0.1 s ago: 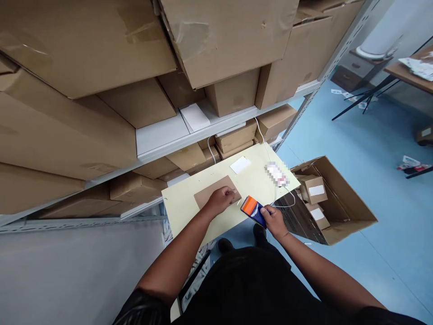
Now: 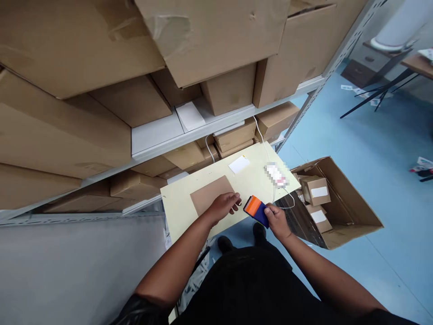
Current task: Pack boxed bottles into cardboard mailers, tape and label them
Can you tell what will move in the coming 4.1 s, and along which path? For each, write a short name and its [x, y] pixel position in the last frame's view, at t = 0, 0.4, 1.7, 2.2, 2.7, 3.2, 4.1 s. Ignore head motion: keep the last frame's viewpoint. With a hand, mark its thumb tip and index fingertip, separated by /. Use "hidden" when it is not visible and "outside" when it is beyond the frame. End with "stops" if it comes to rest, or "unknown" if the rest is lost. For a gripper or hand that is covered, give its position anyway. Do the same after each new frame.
small cardboard mailer box: [210, 196] [210, 196] [210, 196] [212, 200] [215, 204] [220, 193] [215, 190]
orange and blue tape dispenser: [257, 210] [268, 206] [252, 222] [247, 226] [244, 216] [247, 235] [251, 218]
left hand: [240, 193]/[240, 202] [261, 192]/[258, 202] [230, 186]/[231, 181] [202, 206]/[205, 193] [215, 228]/[207, 206] [232, 211]/[213, 197] [233, 202]/[220, 185]
right hand: [264, 207]/[266, 217] [274, 203]/[277, 210] [254, 211]/[249, 219] [249, 214]/[244, 222] [248, 207]/[242, 215] [251, 224]/[244, 231] [255, 207]/[248, 213]

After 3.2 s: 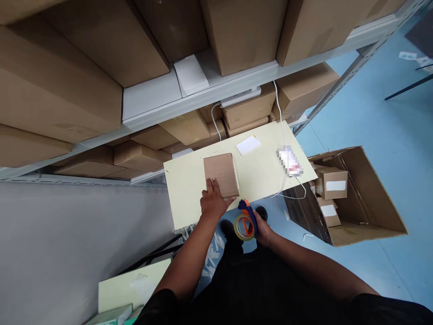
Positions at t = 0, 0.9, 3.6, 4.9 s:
small cardboard mailer box: [221, 175] [216, 171] [209, 174] hidden
orange and blue tape dispenser: [246, 221] [253, 206] [246, 188] hidden
left hand: [233, 195]/[213, 179] [234, 186]/[222, 167] [220, 189]/[213, 168] unknown
right hand: [252, 210]/[244, 217] [258, 194]/[250, 198] [251, 180]/[246, 187] unknown

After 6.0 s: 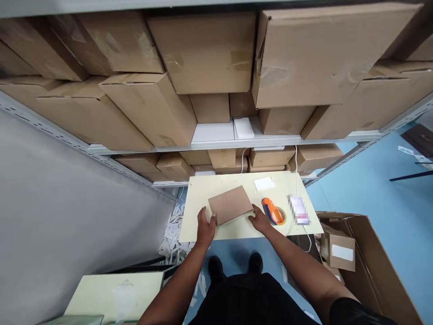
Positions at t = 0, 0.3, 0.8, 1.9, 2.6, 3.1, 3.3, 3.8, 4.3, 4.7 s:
small cardboard mailer box: [231, 205] [232, 207] [234, 212] [231, 203] [231, 203] [235, 200] stops
orange and blue tape dispenser: [273, 212] [273, 212] [273, 212] [219, 138] [213, 128] stops
white shipping label: [265, 183] [265, 183] [265, 183] [265, 183] [265, 183] [262, 185] [261, 184] [262, 185] [259, 186] [256, 188]
left hand: [216, 214]/[211, 207] [217, 220]/[219, 221] [217, 216]/[219, 215] [199, 214]/[202, 219] [199, 206]/[203, 205] [228, 195]/[231, 195] [228, 198]/[230, 198] [239, 191]/[241, 190] [251, 182]/[253, 182] [251, 184]/[253, 184]
right hand: [252, 217]/[252, 205] [251, 215]/[250, 212] [252, 210]/[255, 214] [223, 146]/[223, 140] [256, 175]/[256, 173] [260, 192]/[263, 185] [256, 189]/[261, 181] [261, 189]/[261, 189] [268, 180]/[273, 181] [271, 181]/[272, 183]

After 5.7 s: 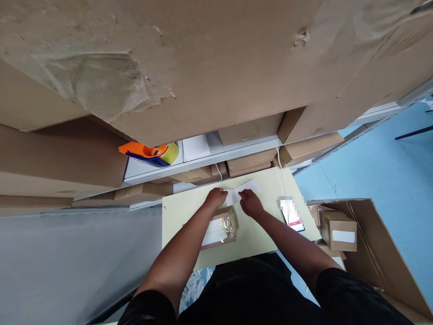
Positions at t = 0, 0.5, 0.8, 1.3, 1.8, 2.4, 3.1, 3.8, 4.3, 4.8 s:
white shipping label: [233, 195] [228, 198] [213, 197] [195, 213] [183, 250] [161, 309] [196, 285] [194, 282] [195, 284] [193, 276]
left hand: [227, 193]/[226, 199] [225, 196]/[224, 200] [207, 194]/[206, 198] [178, 223]/[183, 233] [143, 284]/[151, 280] [119, 317]/[127, 314] [158, 297]/[164, 296] [158, 294]/[165, 294] [158, 302]/[163, 301] [165, 300]/[170, 298]
right hand: [242, 200]/[237, 194] [242, 198]/[236, 190] [243, 199]/[235, 190] [213, 232]/[216, 213] [186, 261]/[194, 255] [173, 303]/[184, 294] [206, 277]/[212, 278] [206, 274]/[211, 276] [208, 273]/[213, 274] [205, 271]/[216, 252]

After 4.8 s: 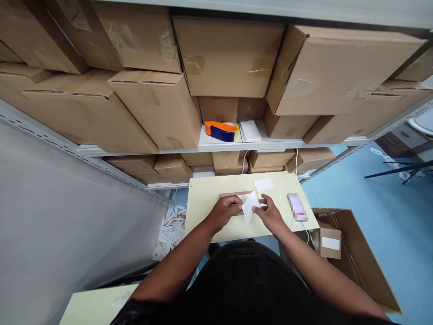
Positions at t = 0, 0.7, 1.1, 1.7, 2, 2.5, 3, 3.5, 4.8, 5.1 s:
white shipping label: [250, 206] [238, 215] [236, 218] [228, 210] [235, 204] [234, 202] [232, 201] [243, 202] [241, 202] [240, 200]
left hand: [241, 208]/[242, 209] [238, 214]/[239, 216] [232, 216]/[233, 219] [180, 235]/[181, 239] [152, 237]/[154, 243] [146, 218]/[140, 214] [209, 213]/[208, 207] [234, 204]/[234, 207] [236, 208]/[237, 195] [235, 206]/[237, 193]
right hand: [256, 206]/[260, 200] [239, 215]/[240, 214] [236, 213]/[235, 216] [239, 201]/[239, 205] [237, 197]/[237, 201] [237, 198]/[238, 202] [237, 198]/[239, 201] [256, 199]/[258, 205] [248, 205]/[246, 193] [246, 205]/[245, 191]

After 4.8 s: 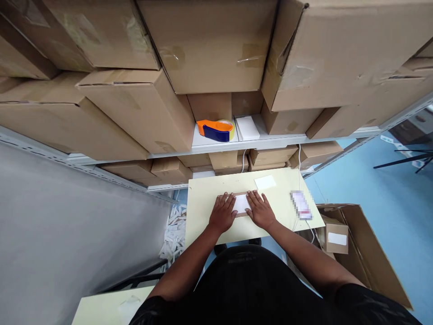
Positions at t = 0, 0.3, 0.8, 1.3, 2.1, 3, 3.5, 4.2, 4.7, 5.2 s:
small cardboard mailer box: [241, 204] [241, 204] [239, 203] [240, 190] [388, 216] [373, 241] hidden hidden hidden hidden
white shipping label: [241, 203] [240, 201] [239, 203] [240, 190] [395, 216] [377, 243] hidden hidden hidden hidden
left hand: [235, 211]/[236, 198] [235, 209]/[236, 195] [222, 209]/[221, 203] [217, 194]/[220, 187] [399, 203]/[386, 197] [333, 195]/[327, 198] [267, 206]/[265, 208] [258, 295]/[253, 287] outside outside
right hand: [248, 208]/[246, 195] [246, 207]/[245, 192] [259, 205]/[258, 200] [266, 199]/[263, 192] outside/[415, 242] [384, 258]/[374, 254] [334, 213]/[325, 211] [304, 219]/[297, 220] [260, 272]/[256, 264] unknown

